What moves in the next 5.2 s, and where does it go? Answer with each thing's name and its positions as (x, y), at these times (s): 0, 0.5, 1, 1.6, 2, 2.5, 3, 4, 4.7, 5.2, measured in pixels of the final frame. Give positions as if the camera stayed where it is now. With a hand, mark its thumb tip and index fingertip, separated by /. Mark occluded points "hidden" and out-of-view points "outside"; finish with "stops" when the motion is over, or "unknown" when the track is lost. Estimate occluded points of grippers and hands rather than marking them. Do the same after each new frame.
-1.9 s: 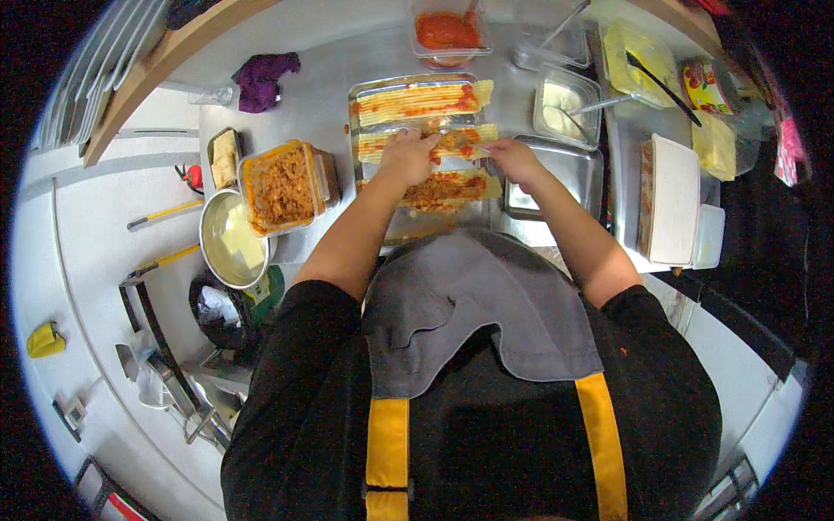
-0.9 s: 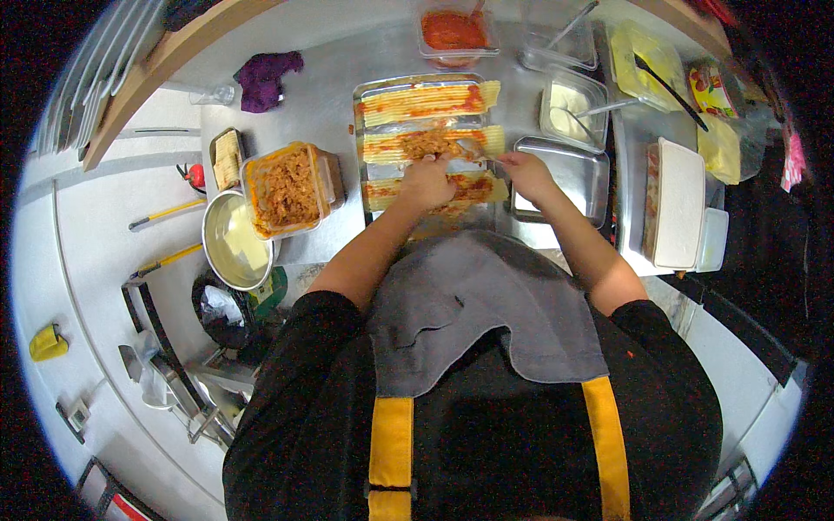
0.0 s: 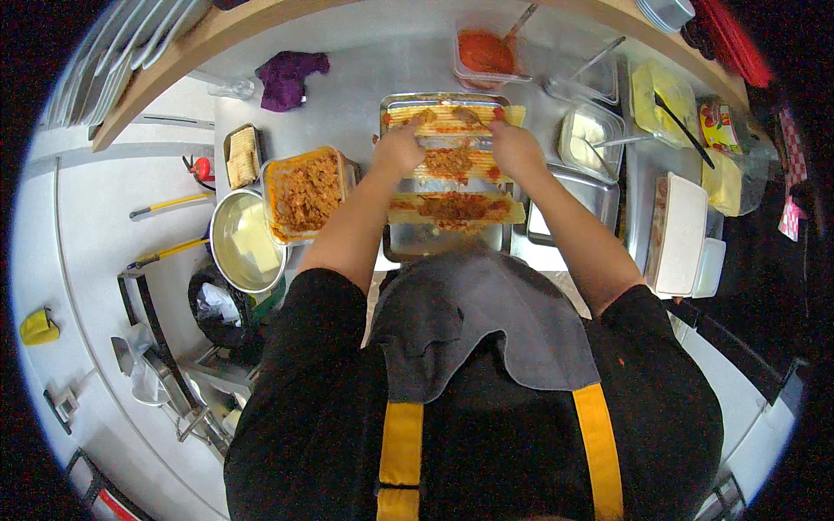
metal spoon with meat filling: (477, 121) (491, 128) (462, 118) (340, 199) (352, 207) (340, 206) (352, 187) (474, 113) (468, 116) (475, 111)
left hand: (420, 146)/(414, 119) (426, 141)/(418, 118) (317, 201)/(299, 175) (322, 238)/(279, 197) (323, 231)/(279, 191) (321, 231)/(279, 191) (317, 232)/(274, 194) (448, 142)/(444, 106) (440, 147)/(447, 116) (427, 137)/(419, 116)
right hand: (495, 134)/(491, 131) (514, 149)/(509, 139) (494, 148)/(486, 141) (359, 204)/(355, 199) (367, 204)/(365, 199) (348, 207)/(345, 200) (374, 188)/(367, 188) (497, 132)/(489, 124) (494, 133)/(486, 125) (503, 134)/(497, 124)

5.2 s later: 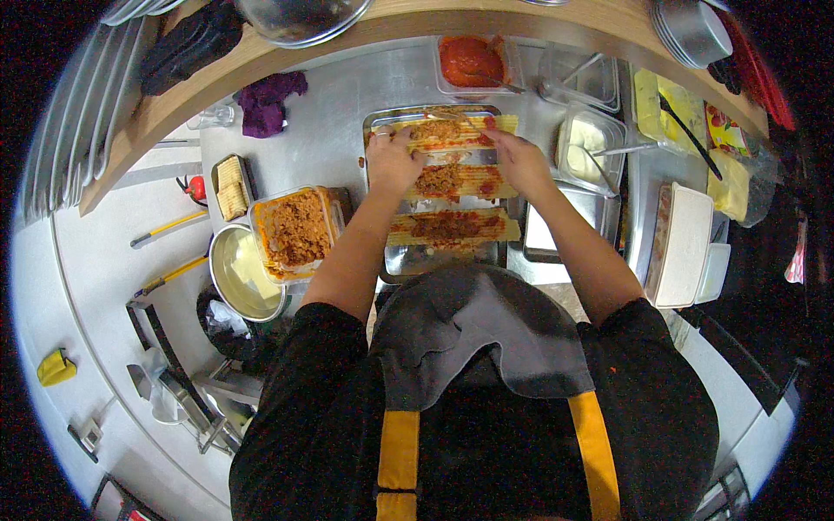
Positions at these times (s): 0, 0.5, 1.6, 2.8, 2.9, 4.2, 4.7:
metal spoon with meat filling: (464, 122) (467, 141) (341, 185) (351, 206) (369, 196) (480, 141) (499, 146)
left hand: (416, 153)/(407, 130) (428, 155)/(428, 125) (300, 268)/(257, 237) (305, 266)/(270, 238) (305, 263)/(277, 236) (429, 142)/(423, 126) (429, 145)/(419, 125)
right hand: (496, 147)/(488, 135) (496, 175)/(485, 150) (383, 194)/(376, 182) (385, 210)/(376, 208) (406, 204)/(395, 200) (507, 164)/(500, 157) (526, 173)/(517, 165)

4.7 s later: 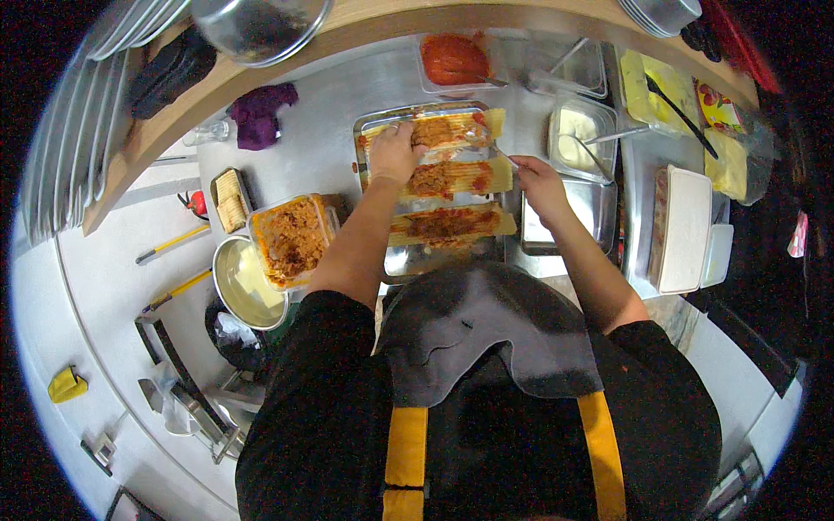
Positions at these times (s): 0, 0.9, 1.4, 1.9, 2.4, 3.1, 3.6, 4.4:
metal spoon with meat filling: (490, 142) (342, 197) (329, 241) (347, 225) (491, 174) (490, 179) (498, 180) (498, 183)
left hand: (421, 146)/(409, 127) (290, 274)/(260, 254) (306, 275)/(270, 253) (300, 276)/(269, 255) (376, 226)/(372, 200) (459, 172)/(455, 155) (452, 180)/(448, 163) (443, 194)/(441, 169)
right hand: (518, 167)/(509, 159) (384, 202)/(374, 194) (342, 244)/(342, 239) (386, 225)/(372, 223) (520, 188)/(515, 179) (514, 191)/(504, 186) (522, 192)/(514, 189) (524, 196)/(516, 190)

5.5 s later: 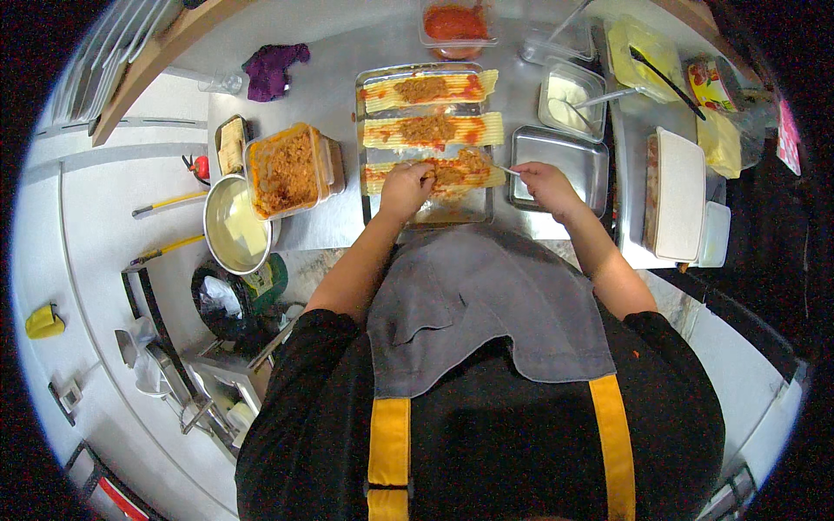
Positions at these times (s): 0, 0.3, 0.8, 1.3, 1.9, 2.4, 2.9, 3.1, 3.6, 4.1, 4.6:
metal spoon with meat filling: (490, 163) (496, 161) (489, 142) (511, 153) (509, 143) (436, 123) (439, 104) (449, 95) (484, 99) (452, 100) (329, 180)
left hand: (431, 181)/(431, 168) (418, 178)/(413, 159) (420, 150)/(406, 122) (439, 146)/(437, 121) (445, 140)/(440, 115) (405, 127)/(388, 105) (422, 95)/(405, 90) (416, 90)/(406, 84) (408, 101)/(404, 96) (361, 139)/(350, 114) (266, 255)/(256, 254)
right hand: (521, 175)/(512, 175) (523, 173)/(514, 169) (514, 156)/(504, 152) (537, 171)/(529, 166) (537, 165)/(527, 158) (467, 137)/(458, 132) (461, 122)/(454, 117) (470, 115)/(464, 110) (500, 119)/(492, 113) (485, 124)/(472, 115) (338, 179)/(330, 158)

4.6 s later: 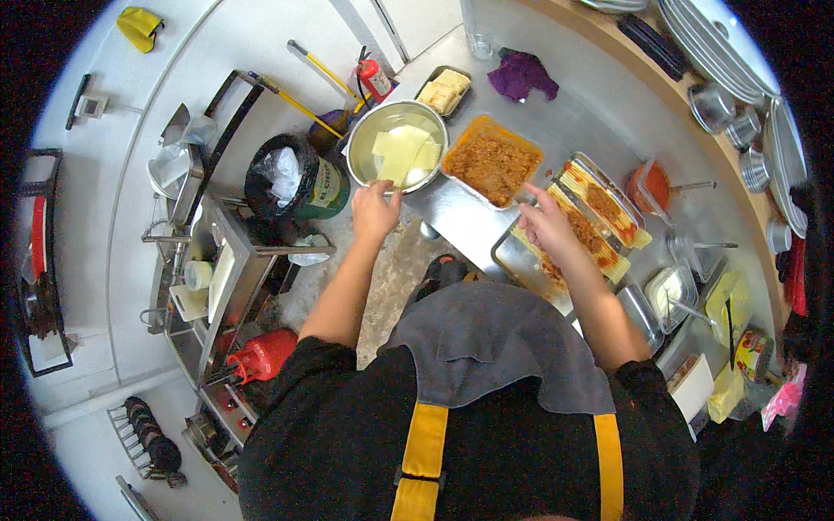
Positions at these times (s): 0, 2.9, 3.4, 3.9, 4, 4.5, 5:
metal spoon for white sauce: (685, 307) (655, 307) (645, 288) (651, 283) (652, 290) stops
right hand: (525, 207)/(526, 186) (661, 320)/(660, 327) (652, 301)/(661, 306) (658, 298)/(659, 306) (675, 300)/(675, 307) (715, 329)/(712, 325) (677, 278)/(676, 284)

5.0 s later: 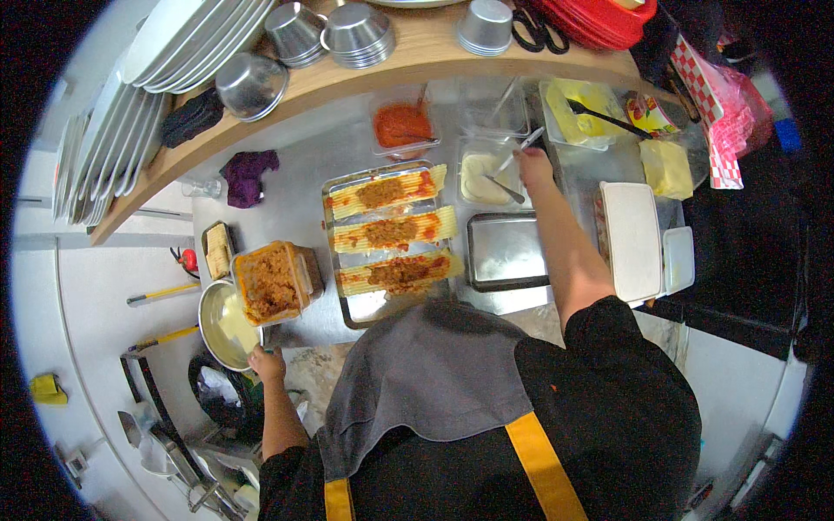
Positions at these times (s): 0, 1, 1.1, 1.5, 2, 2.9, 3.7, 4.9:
metal spoon for white sauce: (506, 189) (501, 175) (495, 178) (497, 186) (506, 175) (503, 188) (405, 178) (421, 172)
left hand: (277, 347)/(258, 343) (281, 348)/(260, 342) (281, 348)/(260, 342) (281, 348)/(260, 342) (282, 348)/(262, 341) (284, 348)/(262, 340) (285, 348)/(263, 340) (341, 385)/(337, 374)
right hand: (512, 153)/(520, 156) (512, 179)/(511, 175) (508, 183)/(504, 181) (518, 192)/(510, 189) (532, 186)/(526, 185) (529, 195)/(522, 192) (438, 178)/(434, 178) (458, 185)/(451, 184)

